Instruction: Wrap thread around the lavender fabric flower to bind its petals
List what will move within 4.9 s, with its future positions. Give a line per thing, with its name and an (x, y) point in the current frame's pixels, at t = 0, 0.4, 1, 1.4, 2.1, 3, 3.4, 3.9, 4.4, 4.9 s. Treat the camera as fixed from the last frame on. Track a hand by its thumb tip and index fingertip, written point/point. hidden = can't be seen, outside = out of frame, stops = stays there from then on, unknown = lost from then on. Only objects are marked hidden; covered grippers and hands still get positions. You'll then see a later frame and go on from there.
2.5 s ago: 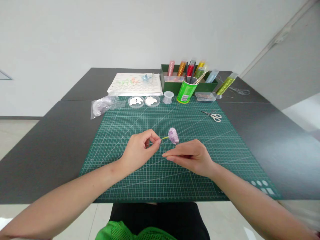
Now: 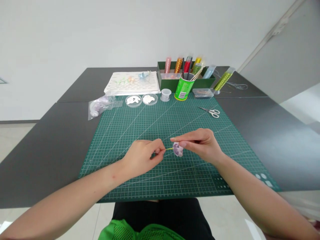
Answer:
lavender fabric flower with green stem: (178, 149) (184, 157) (170, 129) (168, 129) (162, 121) (171, 130) (172, 128) (171, 129) (172, 131) (162, 124)
thin green thread: (164, 146) (169, 147) (163, 144) (160, 142) (170, 124) hidden hidden hidden hidden (156, 140)
left hand: (161, 150)/(161, 154) (166, 160)/(165, 164) (157, 139)/(156, 141) (157, 138)/(159, 134) (156, 131)/(155, 132) (165, 139)/(164, 138) (164, 140)/(167, 139) (166, 141)/(170, 140) (164, 139)/(163, 141) (153, 131)/(151, 137)
right hand: (176, 144)/(169, 140) (172, 140)/(168, 136) (166, 147)/(161, 147) (167, 153)/(160, 153) (180, 120)/(183, 124) (165, 135)/(162, 132) (167, 134)/(165, 136) (167, 135)/(165, 138) (164, 137)/(166, 140) (160, 151)/(159, 155)

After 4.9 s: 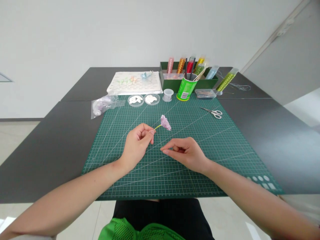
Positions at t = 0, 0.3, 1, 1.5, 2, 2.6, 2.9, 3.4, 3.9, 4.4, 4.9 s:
lavender fabric flower with green stem: (165, 123) (173, 137) (187, 156) (169, 126) (174, 139) (188, 160) (184, 146) (173, 132) (167, 125) (168, 124) (169, 128)
thin green thread: (158, 140) (165, 145) (169, 145) (160, 142) (167, 148) (171, 148) (168, 147) (163, 144) (176, 124) (169, 131) (160, 140)
left hand: (155, 130)/(154, 137) (158, 140)/(158, 144) (165, 154)/(166, 160) (153, 133)/(154, 137) (158, 140)/(157, 145) (169, 160)/(168, 163) (164, 152)/(165, 154) (158, 138)/(159, 138) (158, 133)/(158, 136) stops
right hand: (163, 151)/(161, 154) (175, 152)/(167, 152) (171, 137)/(166, 137) (168, 155)/(162, 155) (179, 159)/(170, 158) (174, 140)/(168, 138) (170, 146)/(165, 145) (170, 155)/(163, 154) (187, 116)/(189, 128) (172, 133)/(165, 135) (168, 148)/(161, 150)

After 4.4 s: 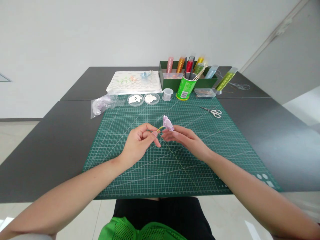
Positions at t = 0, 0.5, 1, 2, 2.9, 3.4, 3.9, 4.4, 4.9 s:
lavender fabric flower with green stem: (167, 123) (169, 126) (177, 149) (166, 122) (180, 151) (177, 139) (170, 129) (170, 129) (170, 140)
thin green thread: (169, 130) (160, 139) (158, 138) (155, 136) (168, 137) (162, 136) (156, 135) (156, 138) (164, 144)
left hand: (159, 131)/(158, 136) (158, 132)/(157, 135) (164, 144)/(164, 145) (149, 128)/(151, 131) (166, 147)/(166, 148) (159, 136)/(160, 139) (152, 128)/(153, 133) (152, 129)/(154, 134) (158, 137)/(156, 141)
right hand: (171, 132)/(165, 134) (167, 147)/(161, 148) (176, 146)/(168, 144) (164, 150)/(158, 149) (182, 133)/(168, 126) (172, 142)/(163, 144) (169, 146)/(156, 141) (177, 145)/(155, 146) (170, 148)/(170, 151)

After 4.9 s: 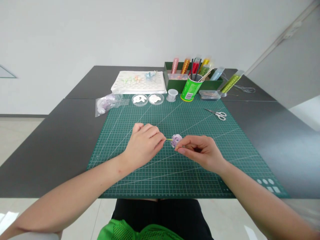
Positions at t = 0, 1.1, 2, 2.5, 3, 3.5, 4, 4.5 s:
lavender fabric flower with green stem: (175, 141) (186, 144) (155, 106) (146, 101) (173, 128) (182, 139) (188, 139) (185, 137)
thin green thread: (170, 145) (169, 137) (174, 119) (193, 131) (181, 162) hidden hidden (170, 147)
left hand: (164, 138)/(162, 142) (168, 141)/(168, 144) (149, 115)/(147, 121) (142, 110)/(142, 114) (163, 132)/(160, 139) (170, 141)/(169, 145) (173, 149)/(170, 154) (169, 142)/(165, 147)
right hand: (176, 149)/(176, 153) (184, 125)/(167, 132) (194, 114)/(200, 125) (241, 142)/(244, 131) unknown

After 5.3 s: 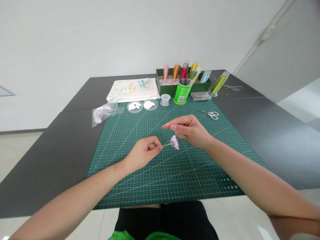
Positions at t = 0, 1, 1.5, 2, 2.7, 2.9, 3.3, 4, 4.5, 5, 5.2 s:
lavender fabric flower with green stem: (174, 143) (161, 124) (159, 124) (157, 123) (170, 144) (177, 150) (179, 150) (165, 129) (155, 118) (154, 119) (160, 127)
thin green thread: (162, 137) (155, 136) (152, 135) (150, 138) (159, 141) (163, 142) (162, 143) (155, 139) (151, 137) (151, 141) (155, 142)
left hand: (163, 147)/(159, 152) (154, 132)/(150, 137) (150, 131)/(147, 135) (146, 129)/(145, 134) (156, 144)/(155, 148) (160, 152)/(159, 155) (160, 153)/(159, 157) (151, 135)/(150, 140) (143, 127)/(142, 132) (144, 127)/(143, 132) (148, 132)/(147, 136)
right hand: (170, 126)/(163, 128) (160, 141)/(155, 143) (160, 142)/(153, 144) (158, 149)/(152, 149) (167, 143)/(159, 145) (168, 135)/(161, 135) (164, 135)/(158, 135) (160, 142)/(155, 143) (160, 149)/(156, 150) (161, 157)/(156, 157) (165, 152)/(158, 154)

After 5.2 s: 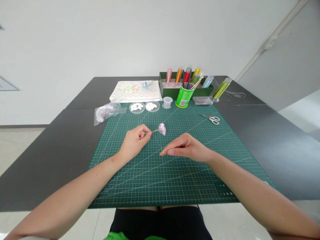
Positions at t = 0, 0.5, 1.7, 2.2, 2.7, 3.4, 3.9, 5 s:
lavender fabric flower with green stem: (162, 129) (176, 152) (171, 135) (163, 124) (166, 129) (167, 131) (164, 129) (153, 117)
thin green thread: (156, 143) (167, 142) hidden (155, 139) (155, 144) (164, 134) (171, 125) (155, 137)
left hand: (150, 133)/(148, 137) (161, 151)/(160, 155) (157, 141)/(155, 146) (152, 133)/(150, 137) (156, 135)/(153, 140) (158, 137)/(155, 143) (156, 136)/(153, 141) (148, 126)/(146, 130)
right hand: (165, 154)/(159, 155) (175, 135)/(168, 136) unknown

